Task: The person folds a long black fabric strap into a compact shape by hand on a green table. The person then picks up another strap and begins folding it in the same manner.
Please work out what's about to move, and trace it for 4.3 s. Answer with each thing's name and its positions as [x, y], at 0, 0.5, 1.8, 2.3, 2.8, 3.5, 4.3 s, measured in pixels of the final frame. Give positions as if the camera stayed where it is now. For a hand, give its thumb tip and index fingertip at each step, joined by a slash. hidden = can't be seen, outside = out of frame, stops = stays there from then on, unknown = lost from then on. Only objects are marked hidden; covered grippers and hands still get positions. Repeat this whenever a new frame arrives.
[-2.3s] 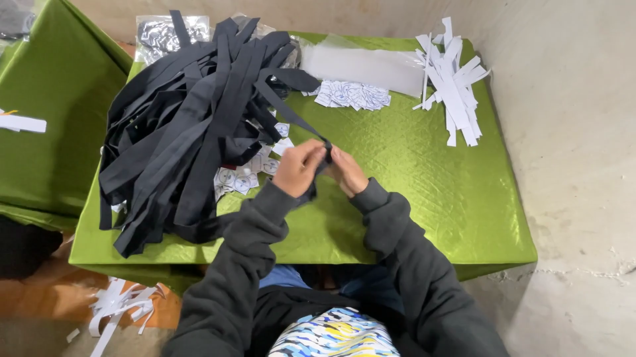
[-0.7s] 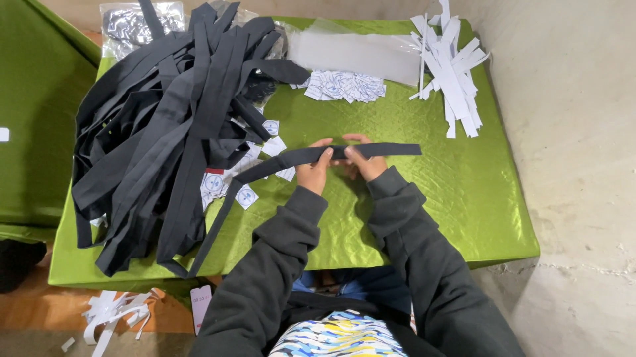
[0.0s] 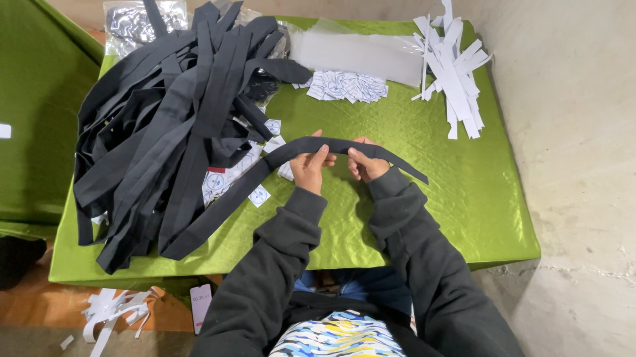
black fabric strap (necktie): [286, 153] [286, 162] [296, 208] [284, 196] [261, 158] [279, 143] [279, 141]
left hand: [326, 147]/[318, 132] [320, 147]/[325, 136] [324, 182]/[336, 171] [303, 167]/[315, 161] [274, 142]/[279, 133] [320, 142]/[327, 138] [334, 158]/[324, 140]
right hand: [349, 148]/[349, 145] [360, 138]/[349, 153] [308, 174]/[294, 154] [298, 183]/[289, 165] [409, 122]/[385, 121] [349, 144]/[345, 150] [356, 137]/[350, 158]

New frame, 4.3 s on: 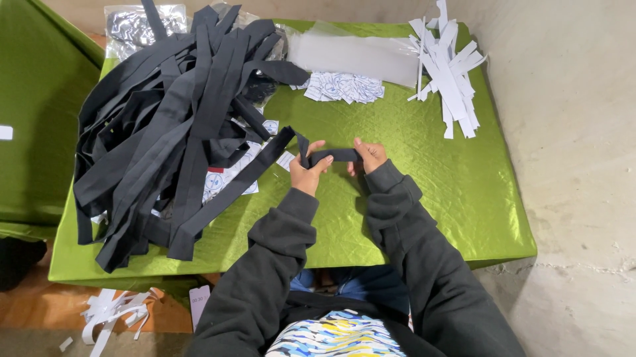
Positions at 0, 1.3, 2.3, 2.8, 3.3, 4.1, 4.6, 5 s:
black fabric strap (necktie): [278, 143] [278, 143] [271, 158] [269, 156] [276, 150] [299, 179] [298, 168] [303, 164]
left hand: [333, 158]/[323, 141] [321, 155]/[316, 141] [335, 160]/[326, 140] [334, 160]/[329, 151] [325, 157]/[287, 132] [335, 162]/[329, 142] [321, 152]/[326, 152] [326, 155]/[320, 149]
right hand: [355, 138]/[350, 159] [350, 145]/[341, 160] [360, 142]/[343, 145] [336, 164]/[333, 160] [353, 140]/[351, 163] [350, 161]/[343, 138] [351, 147]/[346, 152] [345, 159]/[351, 158]

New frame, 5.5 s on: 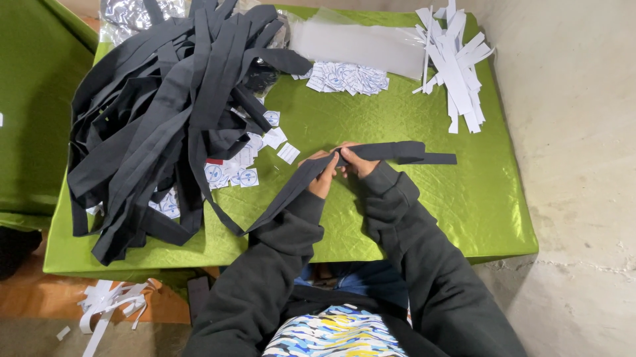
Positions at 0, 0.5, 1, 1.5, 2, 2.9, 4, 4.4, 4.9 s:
black fabric strap (necktie): [310, 169] [308, 164] [311, 156] [314, 154] [318, 155] [331, 149] [331, 150] [333, 151] [336, 151]
left hand: [339, 153]/[339, 167] [324, 147]/[325, 151] [325, 153]/[318, 148] [326, 156]/[322, 156] [339, 156]/[336, 160] [321, 146]/[321, 139] [328, 153]/[326, 156] [331, 154]/[327, 150] [333, 155]/[325, 134]
right hand: [341, 149]/[334, 152] [334, 161]/[329, 141] [329, 156]/[328, 142] [328, 191]/[330, 128] [339, 148]/[334, 146] [353, 135]/[359, 136] [337, 146]/[340, 166] [338, 146]/[341, 166] [340, 151]/[340, 156]

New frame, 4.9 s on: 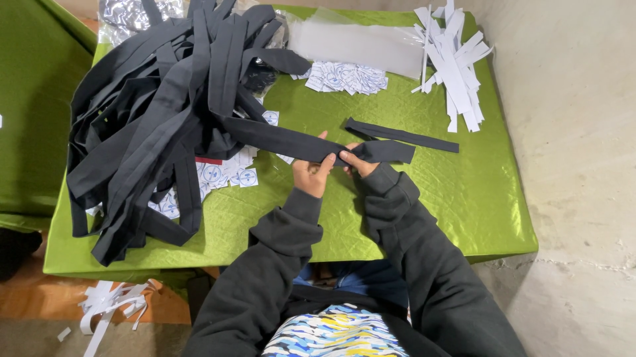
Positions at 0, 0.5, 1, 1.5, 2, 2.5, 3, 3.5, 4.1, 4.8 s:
black fabric strap (necktie): [336, 152] [338, 155] [337, 155] [337, 152] [339, 160] [338, 167] [363, 148] [370, 153] [340, 186] [350, 193]
left hand: [333, 155]/[325, 134] [338, 155]/[327, 151] [335, 152]/[330, 145] [330, 153]/[321, 132] [334, 155]/[328, 141] [291, 138]/[309, 128] [287, 140]/[292, 126] [316, 146]/[302, 130] [338, 160]/[325, 133] [338, 171]/[331, 134]
right hand: [340, 152]/[340, 156] [345, 160]/[340, 129] [339, 150]/[340, 164] [339, 150]/[338, 140] [336, 154]/[341, 148] [340, 147]/[340, 131] [461, 117]/[471, 126] [445, 119]/[454, 104] [333, 156]/[335, 163] [342, 147]/[344, 152]

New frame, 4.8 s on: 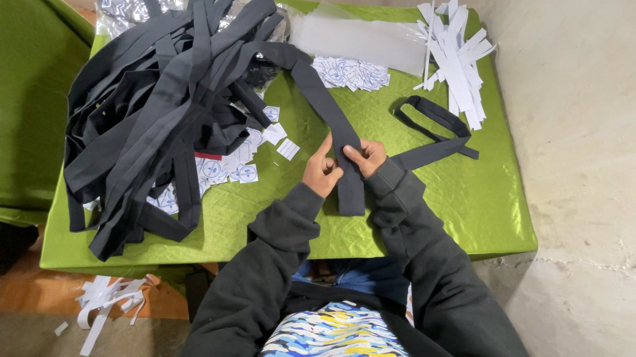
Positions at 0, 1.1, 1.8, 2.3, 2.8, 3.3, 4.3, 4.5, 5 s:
black fabric strap (necktie): [350, 190] [351, 197] [349, 202] [348, 203] [345, 202] [345, 203] [352, 203] [340, 202] [352, 201]
left hand: [338, 169]/[331, 131] [335, 153]/[331, 134] [335, 154]/[331, 132] [338, 158]/[333, 140] [339, 159]/[336, 140] [338, 154]/[336, 149] [347, 161]/[349, 161] [327, 148]/[332, 151] [340, 156]/[341, 158]
right hand: [342, 144]/[344, 150] [335, 151]/[339, 146] [352, 146]/[351, 161] [343, 140]/[346, 145] [339, 145]/[344, 148] [341, 143]/[340, 148] [363, 130]/[355, 139] [340, 142]/[341, 154] [359, 137]/[356, 152]

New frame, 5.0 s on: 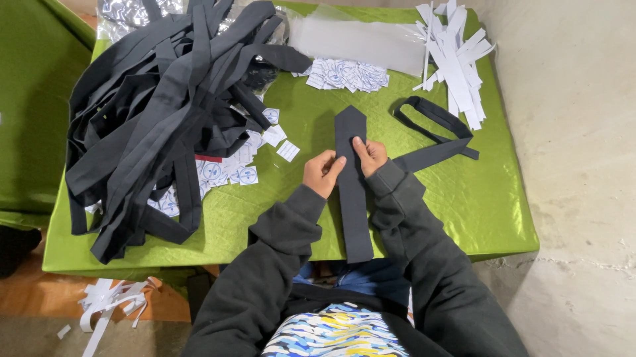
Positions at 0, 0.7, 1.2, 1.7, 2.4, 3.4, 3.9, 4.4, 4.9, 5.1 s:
black fabric strap (necktie): [353, 203] [341, 195] [340, 187] [353, 182] [346, 180] [352, 159] [352, 160] [349, 161] [355, 154] [348, 159]
left hand: [340, 159]/[341, 160] [336, 158]/[335, 147] [329, 152]/[329, 142] [345, 158]/[340, 145] [339, 157]/[337, 155] [344, 160]/[344, 157] [344, 158]/[346, 161] [340, 153]/[338, 165] [345, 157]/[343, 161] [334, 151]/[335, 155]
right hand: [358, 139]/[356, 154] [339, 149]/[342, 146] [339, 146]/[342, 150] [355, 136]/[351, 140] [338, 154]/[341, 142] [352, 142]/[353, 152] [354, 137]/[351, 144] [353, 142]/[350, 150] [367, 136]/[358, 144] [349, 143]/[352, 159]

